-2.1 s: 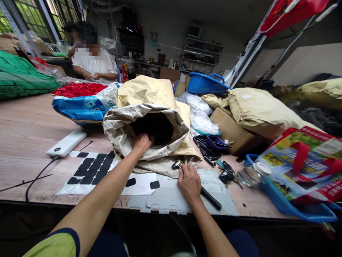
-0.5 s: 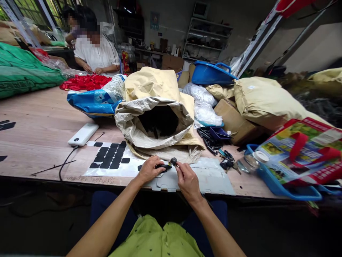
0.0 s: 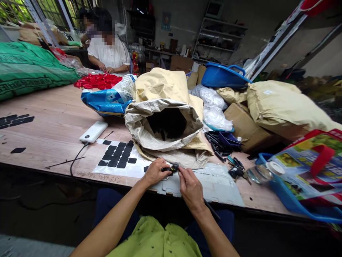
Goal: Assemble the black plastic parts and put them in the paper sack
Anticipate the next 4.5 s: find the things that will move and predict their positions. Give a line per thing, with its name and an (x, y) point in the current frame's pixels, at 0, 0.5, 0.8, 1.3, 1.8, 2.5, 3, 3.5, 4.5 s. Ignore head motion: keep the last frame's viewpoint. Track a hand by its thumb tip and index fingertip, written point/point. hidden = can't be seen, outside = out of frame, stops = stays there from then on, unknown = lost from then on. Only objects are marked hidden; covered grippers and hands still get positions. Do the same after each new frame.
small hammer with black handle: (196, 192) (205, 182) (206, 177) (206, 177) (207, 177) (207, 178) (206, 178) (205, 182) (198, 189)
left hand: (166, 171)/(167, 169) (166, 172)/(166, 169) (166, 172)/(166, 169) (164, 214)/(164, 208) (165, 224)/(168, 218) (165, 138)/(162, 138) (167, 171)/(167, 168) stops
right hand: (177, 173)/(173, 166) (187, 164)/(184, 159) (187, 162)/(185, 158) (187, 162)/(186, 158) (187, 163)/(186, 158) (187, 163)/(186, 159) (187, 163)/(186, 159) (189, 163)/(186, 158) (180, 171)/(176, 163)

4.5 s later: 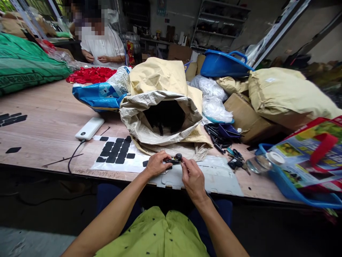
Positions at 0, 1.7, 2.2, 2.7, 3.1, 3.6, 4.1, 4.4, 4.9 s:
small hammer with black handle: (197, 182) (207, 170) (207, 170) (207, 171) (206, 170) (203, 173) (191, 179) (196, 180) (205, 169)
right hand: (178, 165)/(175, 157) (187, 156)/(186, 152) (187, 156)/(186, 152) (187, 156)/(186, 152) (187, 156)/(186, 152) (187, 154)/(184, 150) (173, 162)/(169, 157) (178, 162)/(174, 157) (187, 154)/(185, 151)

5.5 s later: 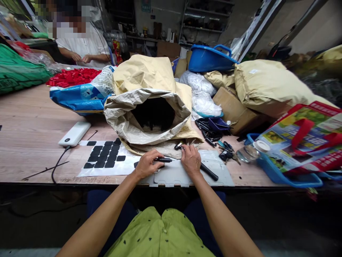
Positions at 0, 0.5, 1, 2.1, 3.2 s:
small hammer with black handle: (197, 163) (197, 163) (198, 163) (197, 163) (182, 175)
black plastic part: hidden hidden hidden (161, 144) (157, 158)
left hand: (159, 165)/(160, 161) (165, 213)/(167, 208) unknown
right hand: (178, 150)/(178, 147) (178, 151)/(178, 147) (179, 151)/(178, 147) (179, 151)/(178, 147) (164, 160)/(160, 154)

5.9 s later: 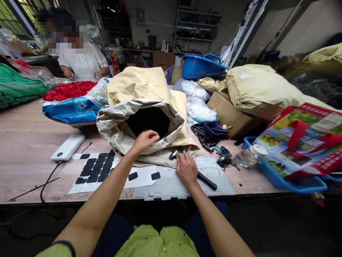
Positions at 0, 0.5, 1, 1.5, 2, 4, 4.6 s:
small hammer with black handle: (194, 171) (194, 172) (194, 173) (181, 183) (184, 184) (193, 171) (193, 170)
black plastic part: hidden (150, 131) (158, 168) (156, 167) (157, 167) hidden hidden
left hand: (155, 138)/(156, 137) (147, 133)/(145, 131) (155, 171)/(155, 167) (153, 171)/(154, 168) (153, 171)/(154, 169) (159, 214)/(161, 211) (148, 134)/(144, 137)
right hand: (174, 160)/(173, 157) (174, 160)/(173, 157) (174, 160)/(173, 156) (163, 166)/(159, 162) (163, 168)/(160, 163) (173, 159)/(172, 156) (173, 159)/(172, 156)

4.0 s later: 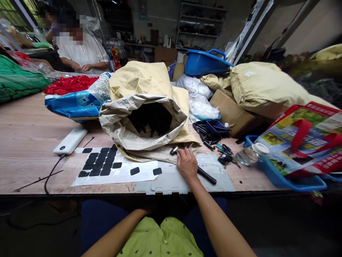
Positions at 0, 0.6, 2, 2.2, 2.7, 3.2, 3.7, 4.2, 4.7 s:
small hammer with black handle: (194, 167) (194, 167) (182, 180) (181, 181) (184, 181) (193, 170) stops
left hand: (159, 208)/(161, 205) (150, 131)/(146, 133) (152, 169)/(152, 165) (152, 168)/(153, 165) (152, 168)/(153, 165) (152, 165)/(153, 165) (153, 164)/(153, 165) (161, 208)/(162, 206) (160, 226)/(161, 221)
right hand: (174, 155)/(173, 152) (174, 155)/(173, 152) (162, 164)/(159, 160) (161, 164)/(158, 159) (164, 164)/(160, 159) (173, 156)/(171, 153) stops

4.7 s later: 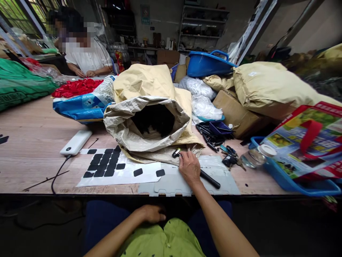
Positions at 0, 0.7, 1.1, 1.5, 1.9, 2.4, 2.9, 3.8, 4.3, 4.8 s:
small hammer with black handle: (197, 171) (198, 170) (198, 171) (197, 170) (198, 170) (185, 185) (188, 187) (198, 168) stops
black plastic part: hidden hidden (163, 150) (163, 167) (163, 166) (162, 166) (161, 166) (163, 167) (172, 223) hidden
left hand: (164, 229)/(164, 223) (158, 138)/(155, 138) (156, 154)/(156, 149) (156, 170)/(157, 165) (156, 170)/(157, 166) (157, 169)/(156, 167) (156, 170)/(156, 166) (156, 169)/(157, 166) (165, 223)/(165, 221) unknown
right hand: (177, 158)/(176, 155) (176, 158)/(176, 155) (176, 158)/(176, 155) (176, 159)/(176, 155) (178, 158)/(178, 156) (165, 171)/(161, 160) (168, 169)/(165, 159) (179, 158)/(177, 153) stops

